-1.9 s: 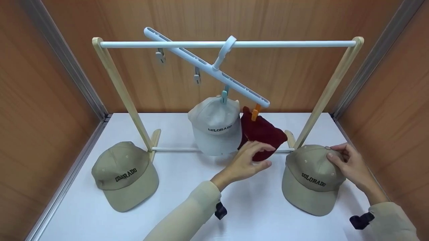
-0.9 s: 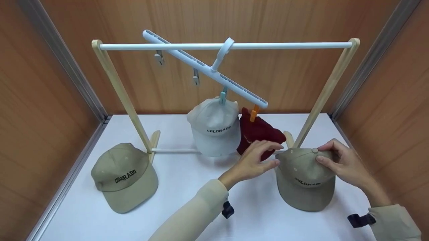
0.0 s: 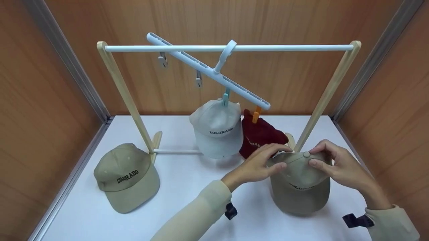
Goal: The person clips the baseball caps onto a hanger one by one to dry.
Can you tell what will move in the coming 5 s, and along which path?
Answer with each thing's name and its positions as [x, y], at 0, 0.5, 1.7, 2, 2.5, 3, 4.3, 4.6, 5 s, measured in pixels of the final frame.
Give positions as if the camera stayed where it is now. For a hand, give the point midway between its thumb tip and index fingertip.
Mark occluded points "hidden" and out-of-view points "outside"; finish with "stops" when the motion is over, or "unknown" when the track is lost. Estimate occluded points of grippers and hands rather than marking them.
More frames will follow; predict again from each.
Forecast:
khaki baseball cap: [300, 182] [295, 182] [274, 175] [266, 174] [252, 174] [236, 168] [205, 155] [200, 155] [199, 152]
left hand: [287, 159] [285, 158] [271, 154] [263, 153] [248, 149] [232, 143] [200, 127] [195, 126] [191, 122]
right hand: [306, 160] [303, 158] [288, 154] [281, 154] [266, 151] [249, 145] [218, 131] [213, 130] [207, 128]

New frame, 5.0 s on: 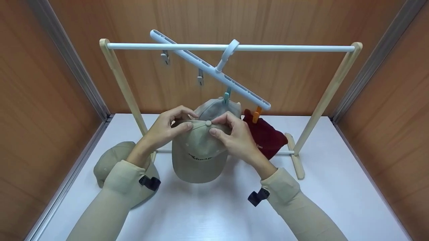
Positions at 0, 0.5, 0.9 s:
left hand: [192, 121] [191, 92] [196, 76]

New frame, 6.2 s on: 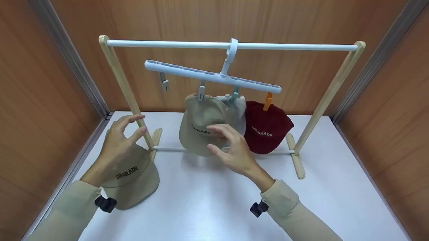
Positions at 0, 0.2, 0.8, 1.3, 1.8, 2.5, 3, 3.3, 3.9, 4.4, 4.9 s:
khaki baseball cap: [127, 175] [127, 175] [127, 175] [127, 175] [127, 175] [132, 185] [134, 185] [139, 184] [153, 180] [170, 177] [175, 177]
left hand: [142, 122] [130, 127] [105, 141] [102, 154] [96, 162] [98, 162] [101, 160] [107, 160] [126, 155] [143, 151] [149, 152]
right hand: [205, 137] [202, 142] [195, 148] [196, 152] [195, 153] [198, 155] [198, 155] [198, 156] [195, 155] [184, 147] [173, 145]

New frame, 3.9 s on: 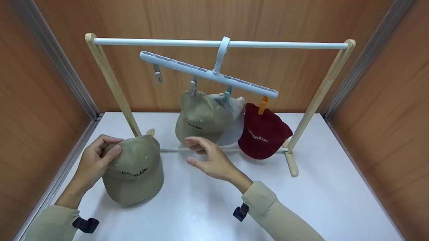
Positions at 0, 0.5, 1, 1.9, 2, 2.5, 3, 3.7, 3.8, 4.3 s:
khaki baseball cap: [133, 169] [148, 168] [151, 168] [154, 159] [154, 157] [148, 147] [147, 139] [141, 137] stops
left hand: [118, 144] [132, 141] [137, 143] [137, 130] [137, 129] [135, 115] [132, 107] [128, 101] stops
right hand: [183, 150] [172, 141] [161, 139] [163, 132] [162, 131] [161, 119] [160, 111] [160, 82] [158, 79] [152, 72]

